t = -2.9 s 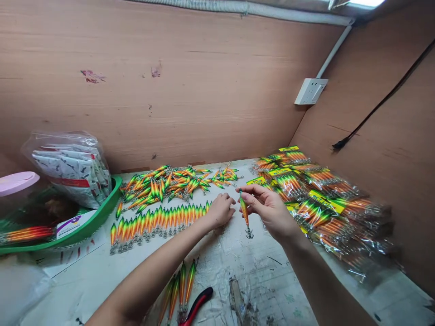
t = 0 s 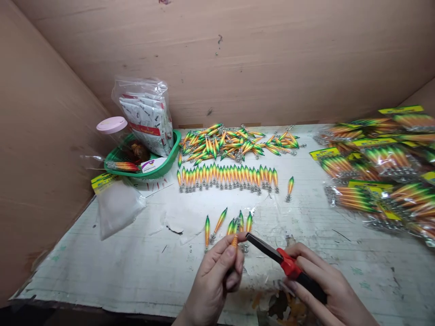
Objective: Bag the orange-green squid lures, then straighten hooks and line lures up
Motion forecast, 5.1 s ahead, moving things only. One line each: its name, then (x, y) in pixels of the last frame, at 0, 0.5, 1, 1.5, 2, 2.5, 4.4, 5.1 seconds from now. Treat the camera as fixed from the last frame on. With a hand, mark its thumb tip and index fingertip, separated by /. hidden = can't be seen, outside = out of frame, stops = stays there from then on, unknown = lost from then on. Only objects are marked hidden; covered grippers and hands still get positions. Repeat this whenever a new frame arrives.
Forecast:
red and black pliers: (287, 264) (362, 250) (369, 249) (368, 250) (368, 254) (331, 280) (329, 270) (307, 255)
orange-green squid lure: (235, 243) (257, 214) (272, 195) (283, 182) stops
orange-green squid lure: (249, 225) (249, 225) (249, 225) (249, 225) (254, 221) (271, 230) (268, 242) (293, 179)
left hand: (231, 245)/(244, 242) (308, 192)/(305, 194) unknown
right hand: (290, 277)/(285, 278) (346, 254)/(341, 249) (348, 252)/(345, 247) (349, 252)/(343, 248) (347, 256)/(342, 252) (323, 294)/(318, 287) (326, 284)/(322, 287) (311, 267)/(306, 263)

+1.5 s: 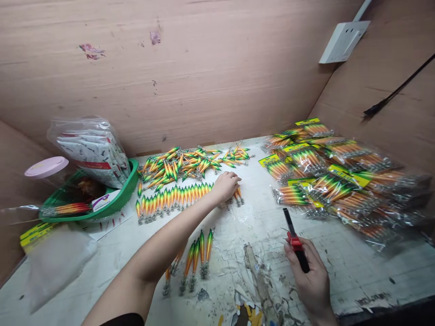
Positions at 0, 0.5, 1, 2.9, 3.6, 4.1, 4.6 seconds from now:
red and black pliers: (296, 242) (297, 246) (263, 283) (265, 272) (258, 261) (260, 260) (252, 288)
orange-green squid lure: (209, 246) (212, 238) (216, 246) (215, 259) (245, 188) (240, 189) (240, 189)
orange-green squid lure: (202, 248) (202, 248) (202, 248) (202, 248) (202, 248) (212, 234) (203, 249)
left hand: (237, 186)/(239, 186) (217, 237)/(211, 244) (211, 253)/(214, 238) (214, 260)/(222, 253) (246, 186)/(250, 191) (212, 236)/(212, 228) (201, 253)/(200, 244)
right hand: (288, 247)/(287, 245) (287, 251)/(286, 248) (261, 298)/(257, 292) (267, 286)/(266, 289) (266, 271)/(262, 268) (264, 274)/(262, 268) (250, 303)/(248, 302)

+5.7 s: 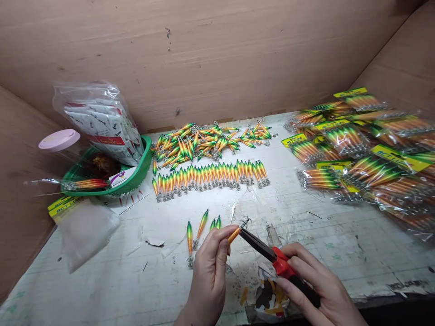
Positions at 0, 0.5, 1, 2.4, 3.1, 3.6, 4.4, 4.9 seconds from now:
red and black pliers: (280, 262) (286, 265) (265, 252) (280, 258) (270, 283) (263, 259) (258, 226) (259, 228)
orange-green squid lure: (233, 235) (236, 238) (247, 183) (271, 171) stops
orange-green squid lure: (218, 224) (218, 224) (218, 224) (215, 229) (217, 242) (219, 226) (220, 202) (222, 206)
left hand: (225, 241)/(237, 229) (229, 247)/(241, 234) (249, 182)/(252, 182) (213, 215)/(215, 220) (221, 229)/(218, 228) (226, 215)/(219, 215) (226, 192)/(219, 191) (230, 195)/(221, 196)
right hand: (282, 279)/(285, 284) (288, 281)/(291, 293) (273, 262)/(270, 263) (280, 273)/(278, 275) (274, 302)/(270, 304) (265, 272)/(271, 280) (259, 234)/(268, 240) (259, 236)/(268, 243)

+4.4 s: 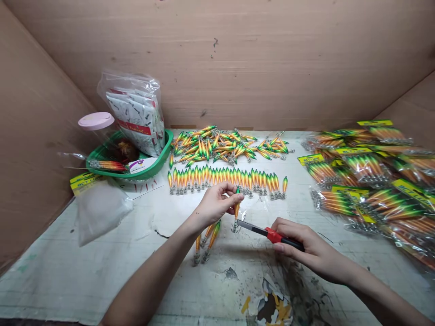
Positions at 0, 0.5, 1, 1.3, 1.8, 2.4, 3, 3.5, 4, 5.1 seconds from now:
red and black pliers: (273, 235) (274, 238) (274, 236) (274, 236) (297, 217) (299, 232) (301, 234) (310, 236) (310, 240) (283, 237)
orange-green squid lure: (237, 205) (238, 209) (239, 209) (238, 206) (237, 192) (257, 206) (254, 203) (256, 204) (249, 201) (235, 186)
left hand: (247, 196)/(237, 195) (250, 201)/(239, 199) (249, 200)/(239, 199) (249, 198)/(239, 198) (243, 193)/(231, 192) (265, 212)/(268, 196) (259, 207)/(266, 198) (259, 211)/(269, 205) (253, 197)/(265, 198) (238, 191)/(242, 181)
right hand: (275, 243)/(282, 252) (275, 246)/(282, 254) (275, 244)/(282, 253) (274, 245)/(285, 255) (295, 235)/(294, 232) (297, 246)/(292, 248) (298, 247)/(296, 251) (309, 249)/(302, 247) (305, 250)/(301, 253) (284, 250)/(281, 250)

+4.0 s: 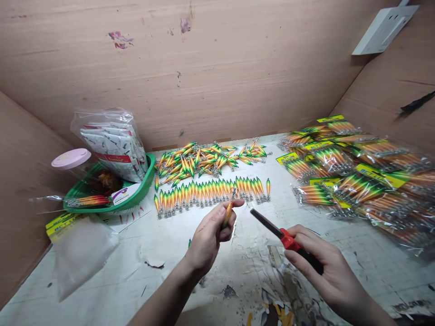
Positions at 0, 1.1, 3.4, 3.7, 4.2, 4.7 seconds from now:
red and black pliers: (288, 240) (269, 241) (271, 241) (270, 238) (287, 261) (274, 265)
orange-green squid lure: (228, 214) (214, 200) (268, 188) stops
orange-green squid lure: hidden hidden (208, 237) (226, 242) (229, 234) (236, 237)
left hand: (230, 209)/(243, 207) (218, 205)/(222, 194) (213, 224)/(212, 227) (228, 226)/(230, 226) (218, 224)/(219, 226) (238, 246)/(231, 236)
right hand: (286, 251)/(284, 255) (272, 254)/(270, 255) (336, 260)/(336, 249) (272, 245)/(270, 242) (289, 273)/(288, 283) (274, 277)/(273, 280)

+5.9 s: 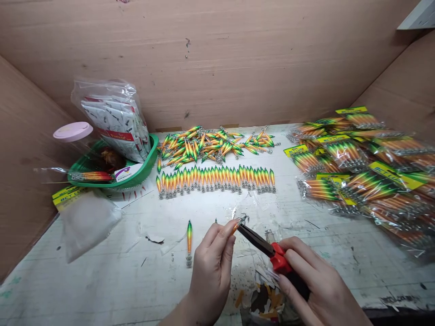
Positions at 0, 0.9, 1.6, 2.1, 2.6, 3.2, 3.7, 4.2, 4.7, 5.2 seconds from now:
red and black pliers: (278, 257) (280, 257) (281, 261) (278, 258) (278, 256) (276, 255) (276, 255) (276, 247) (256, 254) (298, 234)
orange-green squid lure: (233, 229) (232, 227) (232, 230) (230, 230) (232, 227) (232, 228) (232, 228) (227, 194) (281, 173) (282, 178)
left hand: (232, 239)/(241, 218) (231, 235)/(240, 222) (228, 243)/(239, 227) (228, 240)/(237, 228) (228, 236)/(236, 223) (229, 237)/(238, 224) (227, 236)/(235, 223) (230, 200)/(236, 193) (281, 179)/(285, 184) (217, 222)/(209, 226)
right hand: (280, 271)/(277, 271) (281, 269)/(280, 275) (283, 271)/(278, 275) (277, 270)/(278, 277) (278, 267)/(277, 274) (276, 265)/(274, 272) (275, 264)/(274, 271) (274, 254)/(272, 259) (263, 264)/(259, 261) (314, 263)/(284, 228)

